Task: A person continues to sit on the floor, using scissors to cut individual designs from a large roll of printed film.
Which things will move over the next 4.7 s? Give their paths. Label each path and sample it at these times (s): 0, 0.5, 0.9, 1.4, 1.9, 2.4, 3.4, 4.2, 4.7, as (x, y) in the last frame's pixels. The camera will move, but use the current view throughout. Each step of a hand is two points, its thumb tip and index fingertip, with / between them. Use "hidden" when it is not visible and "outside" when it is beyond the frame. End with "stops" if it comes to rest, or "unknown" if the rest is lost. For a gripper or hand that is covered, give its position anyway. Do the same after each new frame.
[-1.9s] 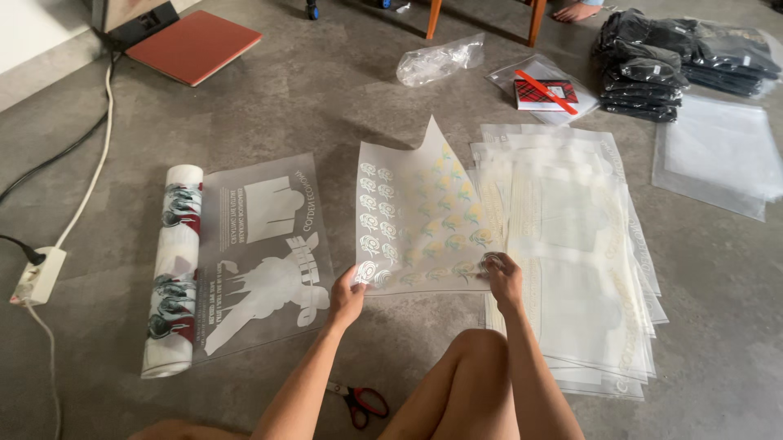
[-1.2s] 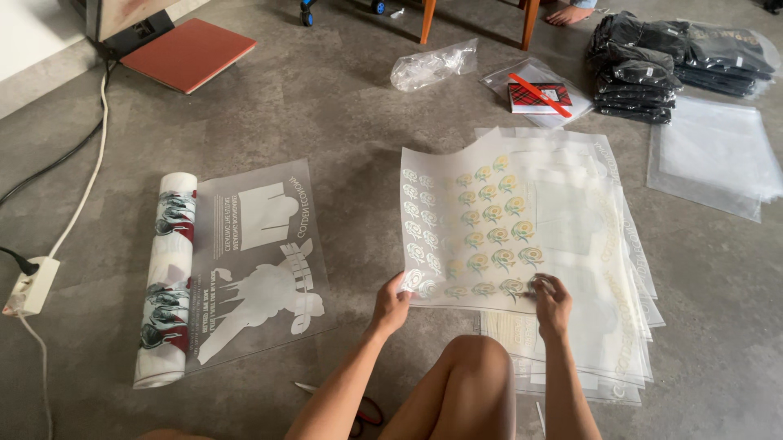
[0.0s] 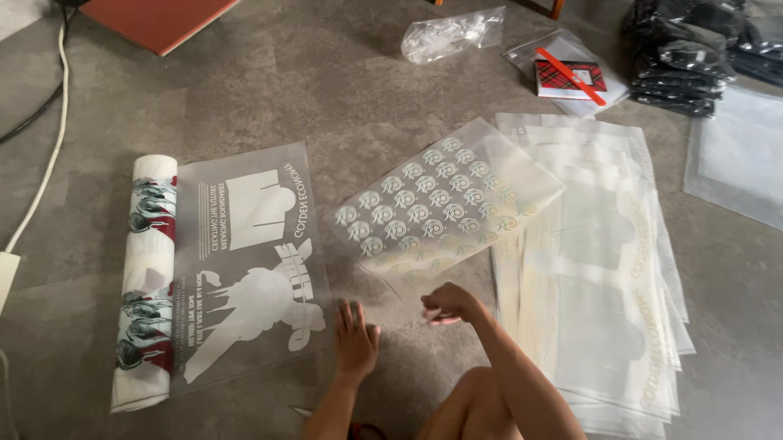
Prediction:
film sheet with small repeated logos: (447, 202) (416, 160) (394, 119) (380, 105) stops
large roll of printed film: (148, 281) (148, 281) (148, 281) (148, 281) (148, 281) (155, 276) (171, 290) (176, 289) (205, 277)
left hand: (376, 326)/(357, 303) (376, 328)/(357, 307) (384, 341)/(361, 317) (386, 344)/(364, 321) (343, 340)/(345, 325) (147, 387)/(120, 375) (195, 413)/(154, 386) (189, 401)/(147, 377) (220, 380)/(181, 352)
right hand: (423, 299)/(429, 314) (396, 223)/(411, 206) (371, 179)/(387, 166) (369, 193)/(380, 177) (360, 323)/(373, 305) (311, 349)/(336, 324) (358, 346)/(364, 317) (338, 329)/(358, 317) (363, 318)/(381, 305)

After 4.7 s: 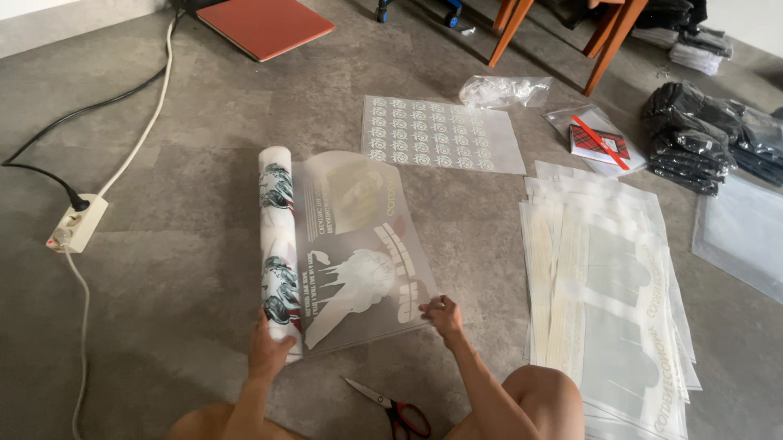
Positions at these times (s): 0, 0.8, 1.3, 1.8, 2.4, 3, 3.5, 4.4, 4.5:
large roll of printed film: (279, 249) (324, 237) (320, 237) (306, 232) (262, 238) (267, 236) (278, 238) (289, 257) (285, 257)
left hand: (294, 335)/(260, 306) (340, 320)/(303, 294) (352, 341)/(341, 311) (321, 336)/(306, 305) (268, 346)/(238, 327) (280, 348)/(250, 331) (400, 358)/(395, 321) (194, 298)/(195, 300) (161, 300)/(168, 298)
right hand: (420, 305)/(432, 299) (474, 313)/(469, 315) (471, 329)/(476, 321) (436, 335)/(445, 312) (429, 345)/(437, 322) (458, 330)/(477, 321) (442, 315)/(444, 310) (400, 359)/(398, 351) (402, 357)/(400, 352)

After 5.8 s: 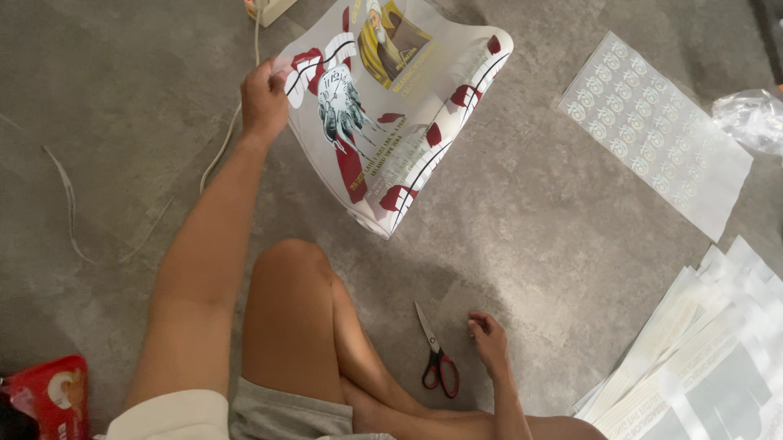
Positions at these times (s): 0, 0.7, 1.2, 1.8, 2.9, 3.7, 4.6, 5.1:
large roll of printed film: (423, 137) (427, 136) (427, 136) (430, 137) (432, 138) (433, 137) (436, 137) (443, 139)
left hand: (278, 73)/(291, 64) (282, 76)/(297, 63) (285, 80)/(299, 67) (295, 79)/(312, 66) (314, 79)/(338, 59) (314, 82)/(339, 60) (350, 82)/(368, 62) (375, 76)/(388, 66)

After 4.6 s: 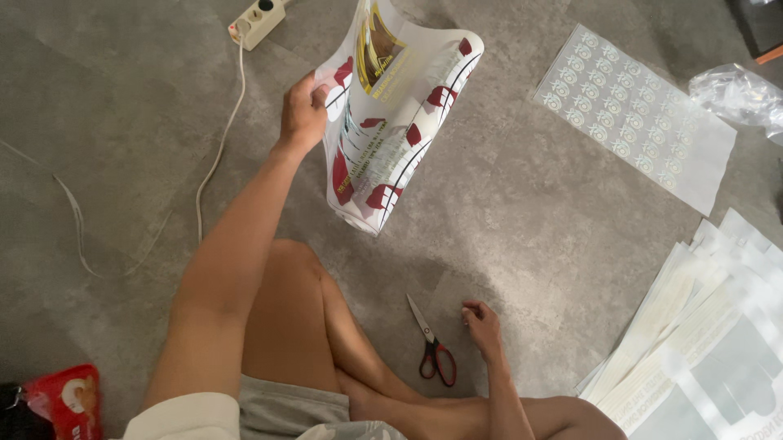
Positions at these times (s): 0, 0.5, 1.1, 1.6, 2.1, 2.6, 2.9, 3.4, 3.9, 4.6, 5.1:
large roll of printed film: (405, 133) (410, 134) (410, 135) (447, 134) (465, 143) (435, 127) (434, 129) (421, 125) (426, 133) (424, 135) (417, 137)
red and black scissors: (432, 341) (432, 341) (432, 341) (432, 341) (432, 341) (432, 341) (432, 341) (432, 341) (433, 334) (432, 332) (467, 340)
left hand: (320, 90)/(335, 71) (340, 81)/(351, 72) (354, 87)/(369, 72) (489, 137)/(492, 126) (562, 276)/(572, 263) (542, 308)/(537, 286) (389, 229)/(395, 211) (379, 224)/(364, 191) (390, 245)/(357, 215) (428, 251)/(424, 251) (418, 257)/(420, 258)
right hand: (466, 308)/(461, 305) (466, 308)/(461, 305) (467, 308)/(462, 304) (463, 304)/(460, 298) (493, 296)/(489, 293) (533, 305)/(522, 309) (511, 300)/(545, 298) (503, 302)/(527, 297) (451, 352)/(463, 336) (434, 357)/(440, 339) (455, 357)/(456, 344)

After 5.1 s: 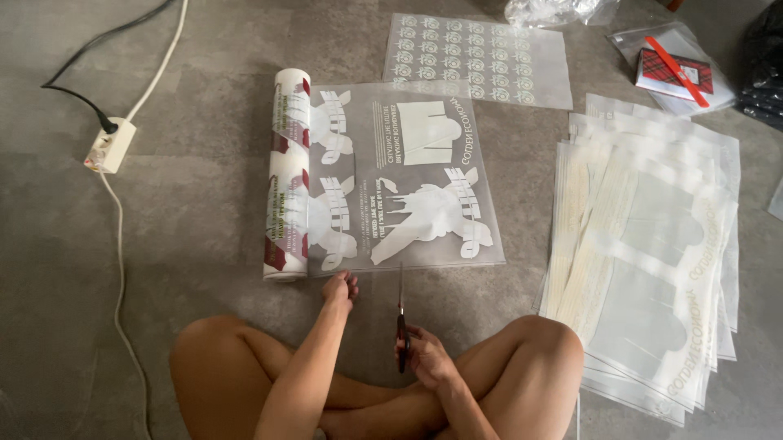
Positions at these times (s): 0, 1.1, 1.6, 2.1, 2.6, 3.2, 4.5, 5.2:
large roll of printed film: (288, 174) (298, 181) (301, 181) (300, 181) (303, 180) (303, 182) (301, 184) (301, 189)
red and black scissors: (401, 320) (379, 330) (378, 322) (377, 324) (380, 323) (381, 320) (374, 288) (375, 266)
left hand: (346, 272)/(349, 272) (370, 284)/(370, 290) (373, 285)/(372, 299) (370, 287)/(371, 301) (375, 289)/(375, 297) (376, 290)/(374, 296) (374, 294)/(377, 299) (371, 294)/(374, 300)
right hand: (398, 341)/(399, 329) (374, 338)/(375, 349) (375, 329)/(374, 341) (372, 334)/(374, 342) (377, 332)/(378, 341) (379, 329)/(381, 337) (373, 295)/(373, 304) (373, 273)/(372, 281)

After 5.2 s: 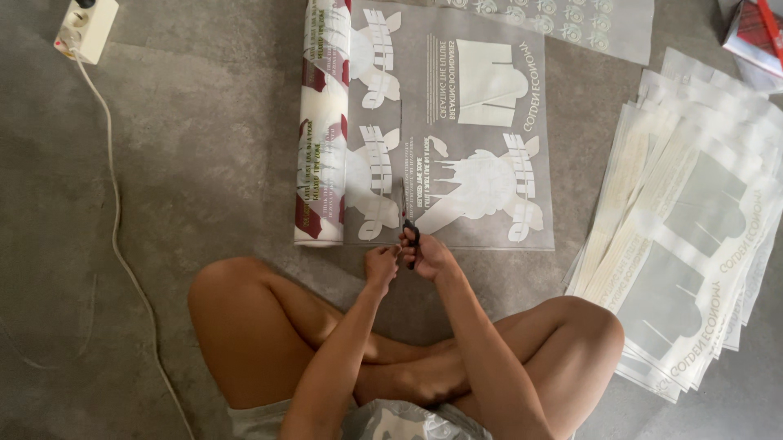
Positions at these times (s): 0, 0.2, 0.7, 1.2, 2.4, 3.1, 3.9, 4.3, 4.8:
red and black scissors: (406, 221) (407, 220) (409, 216) (407, 224) (400, 186) (399, 172) (402, 153) (409, 115) (413, 58)
left hand: (397, 249)/(400, 257) (395, 255)/(397, 266) (412, 258)/(404, 236) (420, 273)/(410, 248) stops
right hand: (405, 229)/(402, 237) (405, 227)/(402, 234) (414, 220)/(408, 230) (406, 231)/(402, 238) (398, 198)/(391, 204) (396, 181)/(388, 186) (397, 165)/(394, 166) (408, 134)/(407, 130) (410, 77)/(409, 74)

